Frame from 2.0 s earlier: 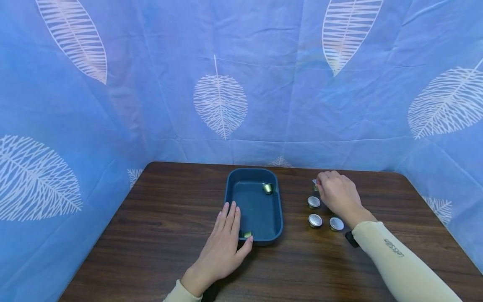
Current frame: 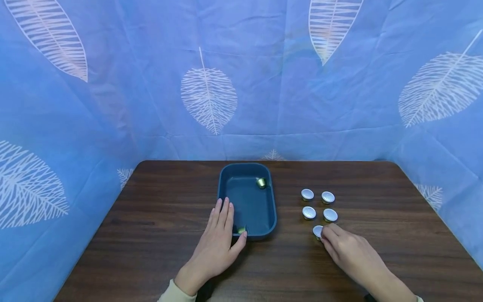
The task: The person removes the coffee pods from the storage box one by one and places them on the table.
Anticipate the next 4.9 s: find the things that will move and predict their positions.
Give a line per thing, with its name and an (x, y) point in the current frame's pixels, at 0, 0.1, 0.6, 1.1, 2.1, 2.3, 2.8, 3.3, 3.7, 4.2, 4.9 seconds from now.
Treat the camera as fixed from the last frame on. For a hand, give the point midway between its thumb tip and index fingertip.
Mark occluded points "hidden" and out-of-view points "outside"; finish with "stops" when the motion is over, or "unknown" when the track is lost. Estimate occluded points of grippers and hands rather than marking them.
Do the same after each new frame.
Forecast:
gold coffee pod with silver lid: (318, 232) (318, 233) (318, 232) (317, 233) (310, 237) (311, 238) (312, 237) (309, 237) stops
right hand: (328, 242) (329, 242) (328, 243) (319, 238) (318, 246) (319, 247) (315, 244) (315, 244) (317, 242) (301, 226) (279, 201)

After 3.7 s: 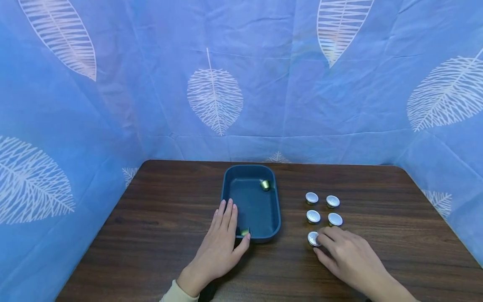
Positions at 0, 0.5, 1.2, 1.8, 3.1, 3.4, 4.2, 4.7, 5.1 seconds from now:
right hand: (322, 246) (306, 230) (284, 203) (273, 194) (269, 188) (266, 187) (266, 190) (264, 191) (262, 191)

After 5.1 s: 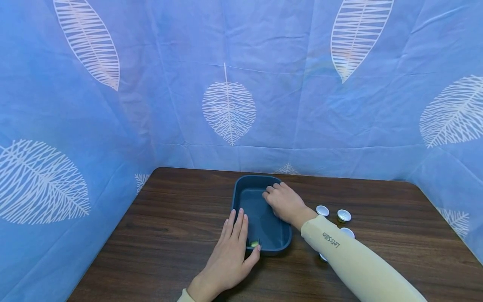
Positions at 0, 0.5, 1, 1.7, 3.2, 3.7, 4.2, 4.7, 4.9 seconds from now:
gold coffee pod with silver lid: hidden hidden hidden (277, 199) (320, 221) (329, 227) (339, 231) (353, 239) (355, 242)
right hand: (272, 201) (271, 200) (271, 199) (283, 200) (325, 225) (336, 231) (345, 236) (357, 245) (359, 248)

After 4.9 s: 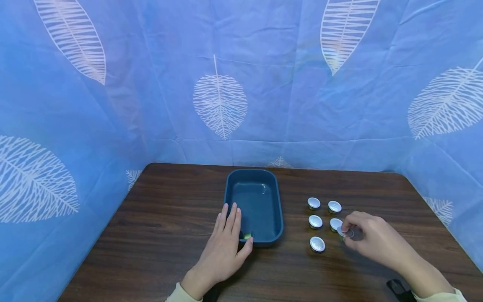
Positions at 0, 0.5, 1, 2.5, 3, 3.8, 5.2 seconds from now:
gold coffee pod with silver lid: (345, 232) (340, 244) (341, 244) (341, 245) (341, 245) (344, 248) hidden
right hand: (348, 238) (344, 250) (347, 252) (346, 252) (346, 253) (345, 250) (283, 218)

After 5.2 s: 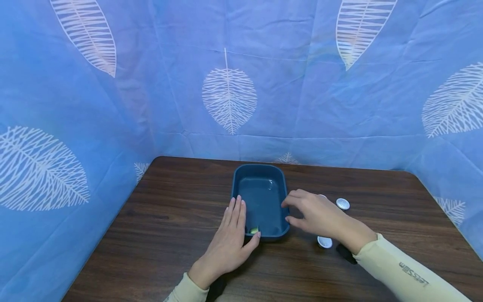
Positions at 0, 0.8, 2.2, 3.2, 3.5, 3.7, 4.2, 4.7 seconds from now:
gold coffee pod with silver lid: (254, 231) (254, 231) (257, 231) (264, 219) (267, 213) (268, 214) (272, 205) (284, 194)
right hand: (290, 215) (275, 222) (266, 233) (273, 217) (275, 212) (277, 213) (281, 204) (294, 193)

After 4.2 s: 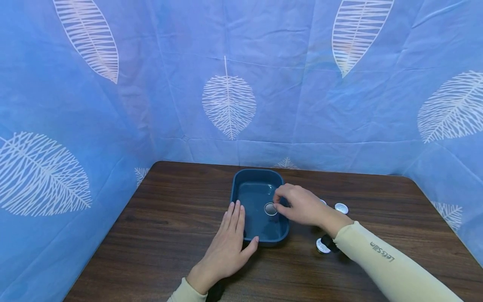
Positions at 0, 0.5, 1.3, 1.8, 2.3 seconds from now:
gold coffee pod with silver lid: (271, 209) (283, 198) (316, 186) (328, 183) (328, 192)
right hand: (280, 208) (293, 197) (326, 184) (340, 182) (341, 190)

